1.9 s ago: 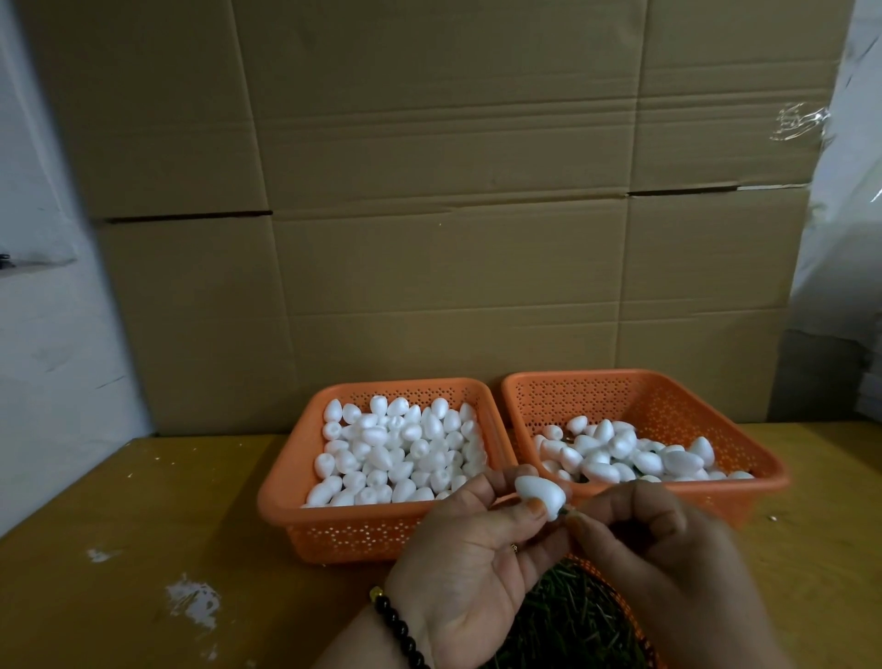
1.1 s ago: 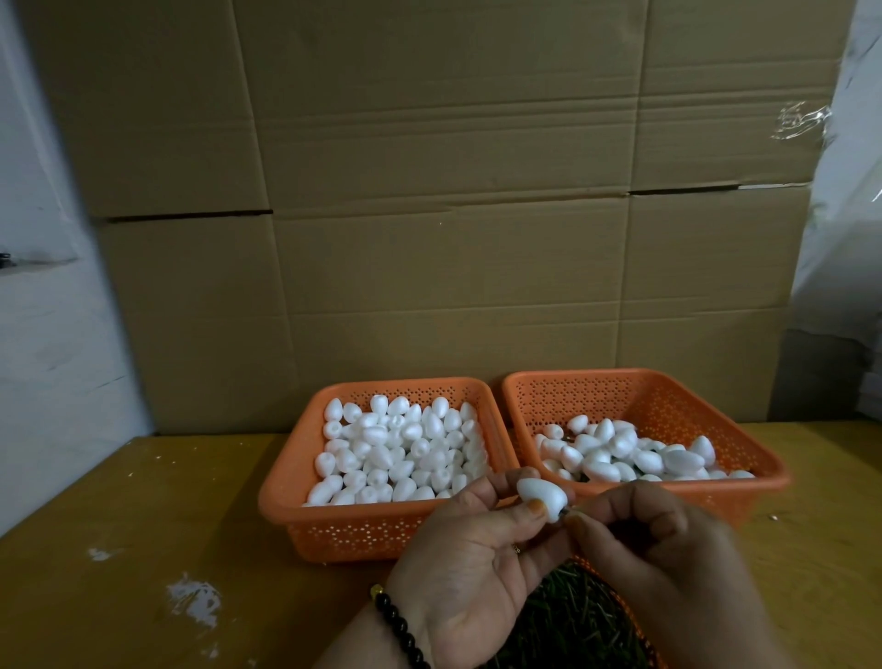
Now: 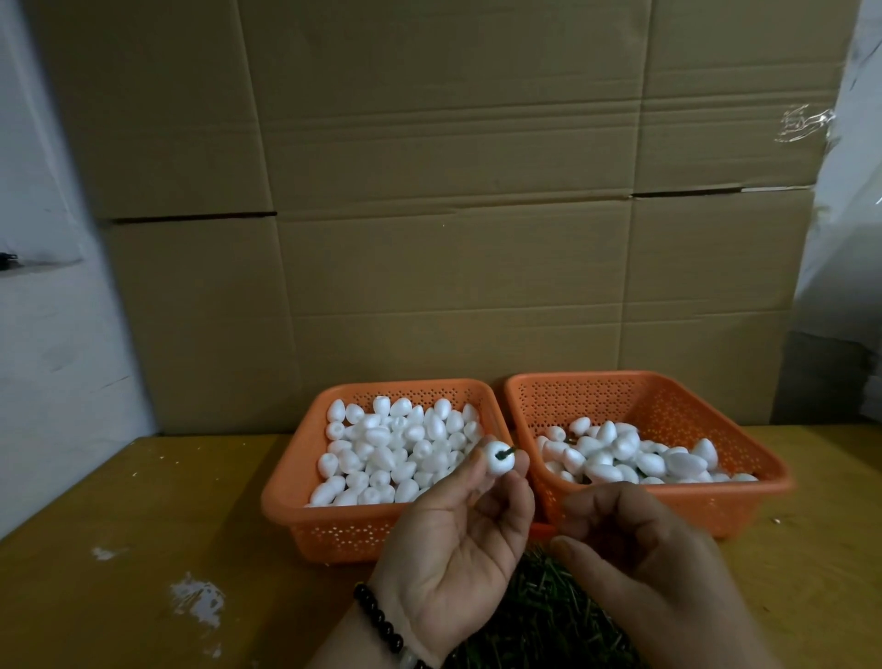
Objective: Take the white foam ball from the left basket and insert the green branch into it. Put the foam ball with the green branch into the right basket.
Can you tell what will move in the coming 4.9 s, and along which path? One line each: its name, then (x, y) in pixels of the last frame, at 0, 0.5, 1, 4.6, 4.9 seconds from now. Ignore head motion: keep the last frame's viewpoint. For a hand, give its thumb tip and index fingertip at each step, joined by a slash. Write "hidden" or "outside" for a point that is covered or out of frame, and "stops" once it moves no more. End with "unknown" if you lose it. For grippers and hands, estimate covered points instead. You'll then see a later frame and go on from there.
white foam ball: (498, 458) (499, 465) (543, 517) hidden hidden
left hand: (507, 469)/(527, 448) (500, 460)/(504, 454) (562, 547)/(541, 469) (462, 443)/(490, 411) (453, 419)/(489, 415)
right hand: (549, 566)/(556, 510) (544, 564)/(553, 505) (538, 579)/(546, 512) outside/(478, 635) outside

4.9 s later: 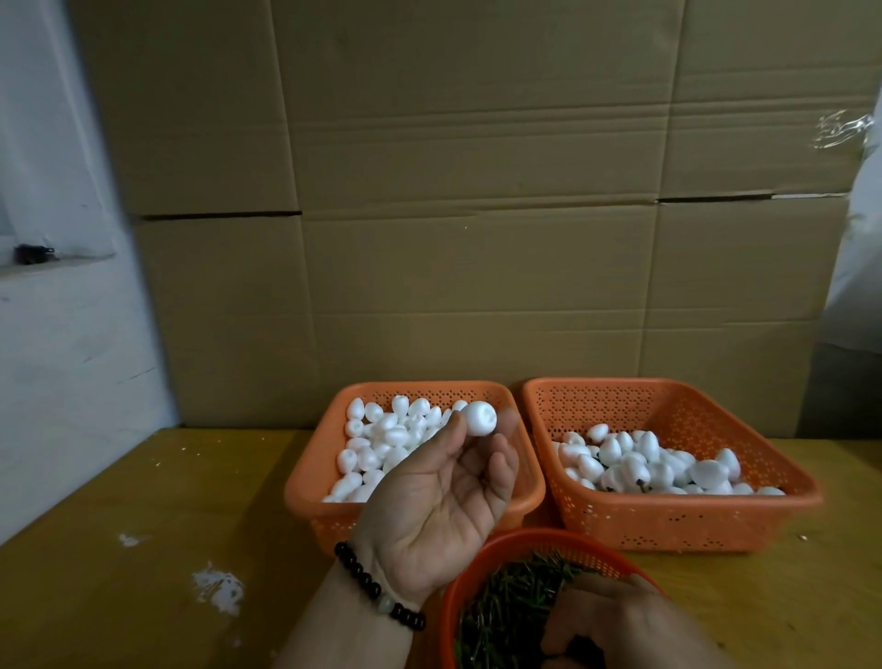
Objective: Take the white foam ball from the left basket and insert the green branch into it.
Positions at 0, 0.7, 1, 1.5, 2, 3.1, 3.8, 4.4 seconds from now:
white foam ball: (478, 418) (504, 455) (521, 459) (526, 461) (548, 472) (559, 488) (560, 489) (544, 478)
short green stem: hidden hidden (569, 553) (569, 485) (580, 482) (582, 497) (586, 500) (556, 456)
left hand: (477, 421)/(512, 418) (515, 456)/(527, 445) (528, 475)/(542, 440) (532, 475)/(542, 447) (552, 469)/(578, 471) (567, 494)/(577, 482) (565, 493)/(572, 478) (544, 482)/(579, 484)
right hand: outside (580, 591)/(567, 561) (587, 572)/(567, 536) (589, 509)/(571, 495) (602, 505)/(590, 496) (587, 516)/(586, 511) (581, 526)/(582, 492) (577, 543)/(581, 480)

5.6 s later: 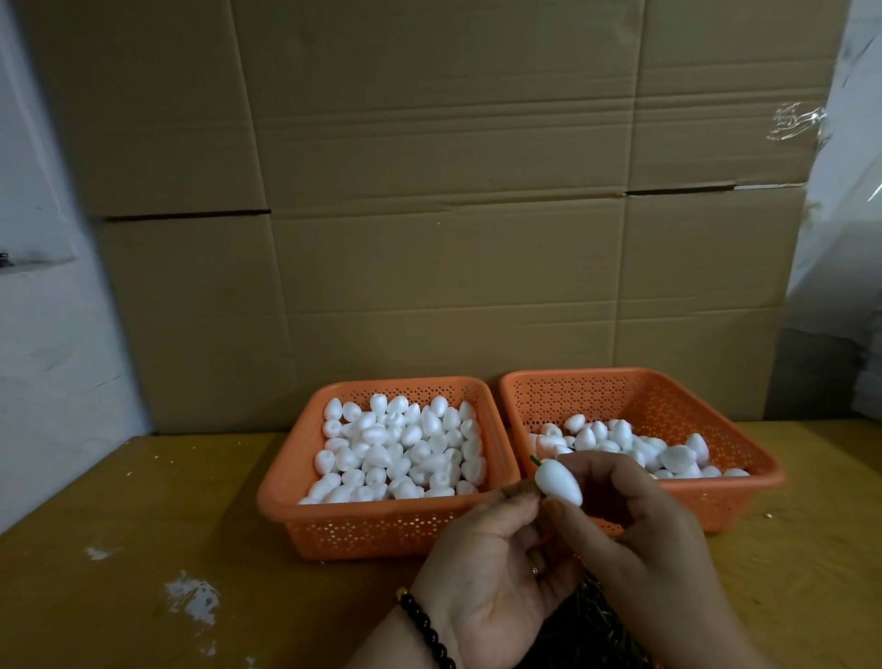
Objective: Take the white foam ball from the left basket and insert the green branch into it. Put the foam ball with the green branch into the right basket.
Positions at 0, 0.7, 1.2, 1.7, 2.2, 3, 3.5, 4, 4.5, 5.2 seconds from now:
white foam ball: (558, 483) (607, 462) (607, 462) (607, 462) (607, 462) (607, 462) (607, 462) (607, 462) (607, 462) hidden
white foam ball: hidden hidden hidden hidden (450, 463) hidden hidden hidden (505, 463) (512, 463)
short green stem: hidden hidden hidden hidden hidden hidden hidden hidden (539, 510) (550, 474)
left hand: (549, 498)/(573, 476) (525, 480)/(529, 469) (407, 419)/(407, 407) (436, 496)/(444, 481) (446, 473)/(440, 472) unknown
right hand: (544, 513)/(552, 479) (627, 468)/(619, 443) (525, 576)/(519, 539) (494, 628)/(477, 592) (490, 623)/(482, 605) unknown

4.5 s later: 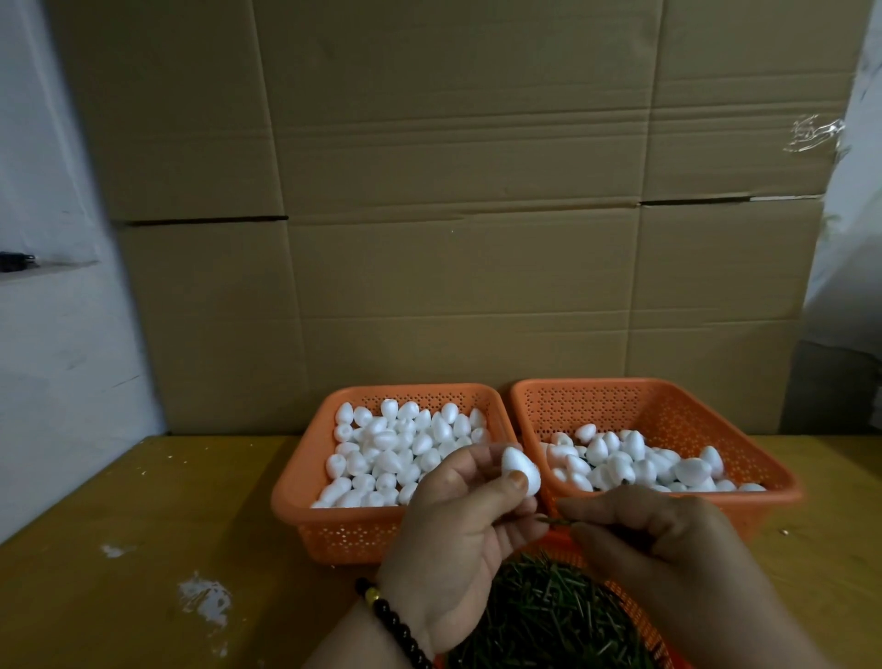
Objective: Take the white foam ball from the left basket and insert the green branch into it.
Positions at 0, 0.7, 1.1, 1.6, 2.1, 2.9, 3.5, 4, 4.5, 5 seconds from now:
white foam ball: (520, 472) (527, 472) (538, 481) (545, 487) (547, 489) (535, 484) (543, 489) (553, 496) (591, 465) (628, 471)
short green stem: (554, 520) (566, 485) (569, 497) (574, 504) (574, 505) (570, 496) hidden hidden (581, 498) (607, 457)
left hand: (530, 484)/(536, 455) (530, 477)/(558, 476) (552, 497)/(571, 489) (560, 504)/(578, 493) (565, 507)/(578, 492) (540, 504)/(550, 462) (548, 517)/(551, 453) (579, 525)/(551, 481) (546, 475)/(536, 455) (499, 474)/(495, 456)
right hand: (571, 542)/(550, 524) (586, 505)/(583, 493) (576, 505)/(583, 509) (579, 532)/(583, 524) (578, 528)/(584, 525) (567, 540)/(578, 473) (547, 548)/(559, 473) (551, 546)/(561, 486) (594, 500)/(589, 423) (615, 483)/(635, 474)

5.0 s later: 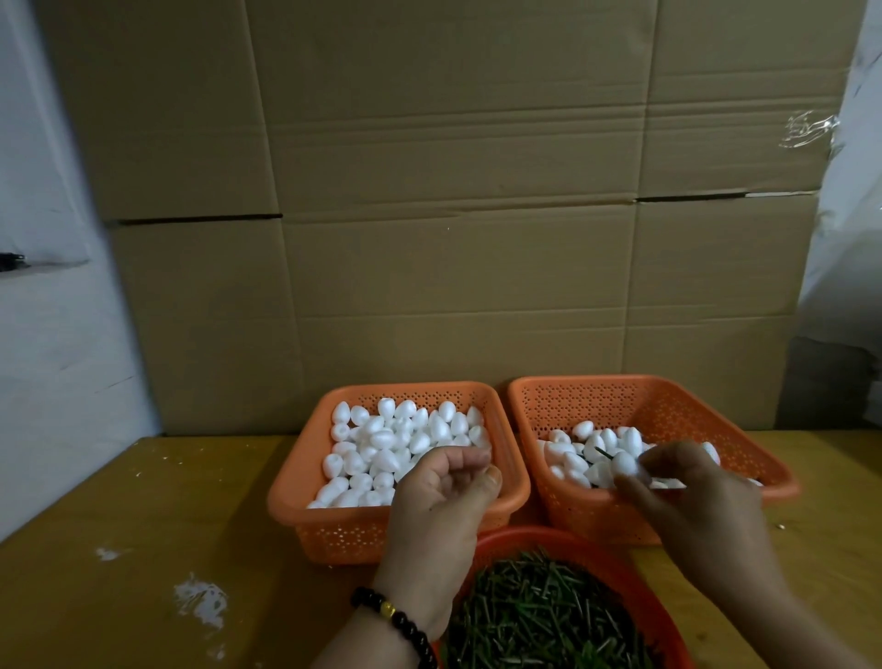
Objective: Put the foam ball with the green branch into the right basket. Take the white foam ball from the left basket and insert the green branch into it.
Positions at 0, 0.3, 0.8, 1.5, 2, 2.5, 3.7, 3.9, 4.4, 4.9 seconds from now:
white foam ball: (626, 468) (601, 479) (601, 479) (601, 479) (601, 479) (601, 479) hidden hidden hidden hidden
white foam ball: hidden hidden hidden hidden hidden hidden (514, 493) (522, 499) (531, 510) (535, 514)
short green stem: hidden hidden hidden hidden hidden hidden (557, 499) (558, 507) (561, 518) (564, 521)
left hand: (497, 472)/(493, 454) (492, 468)/(491, 453) (425, 481)/(426, 468) (432, 493)/(432, 487) unknown
right hand: (613, 480)/(633, 471) (633, 478)/(632, 448) (520, 632)/(481, 580) (505, 627)/(496, 605) unknown

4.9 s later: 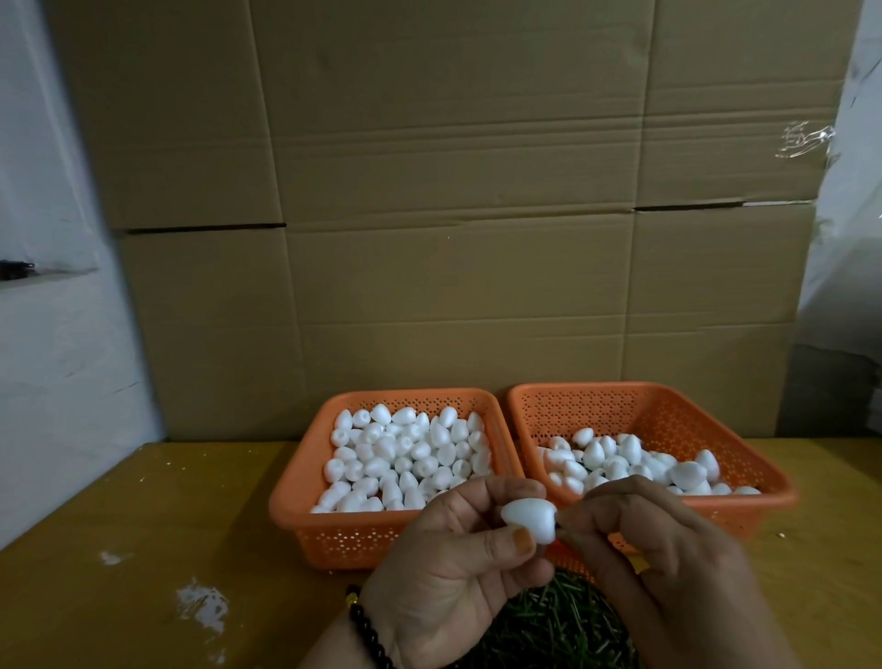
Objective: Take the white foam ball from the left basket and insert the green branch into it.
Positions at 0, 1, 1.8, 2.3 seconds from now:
white foam ball: (529, 520) (541, 514) (536, 493) (559, 504)
short green stem: (558, 527) (562, 515) (572, 504) (581, 508)
left hand: (563, 589)/(559, 517) (556, 525)/(565, 520) (550, 512)/(553, 485) (560, 506)/(563, 502)
right hand: (568, 526)/(562, 528) (538, 549)/(546, 482) (552, 553)/(536, 491) (555, 548)/(553, 491)

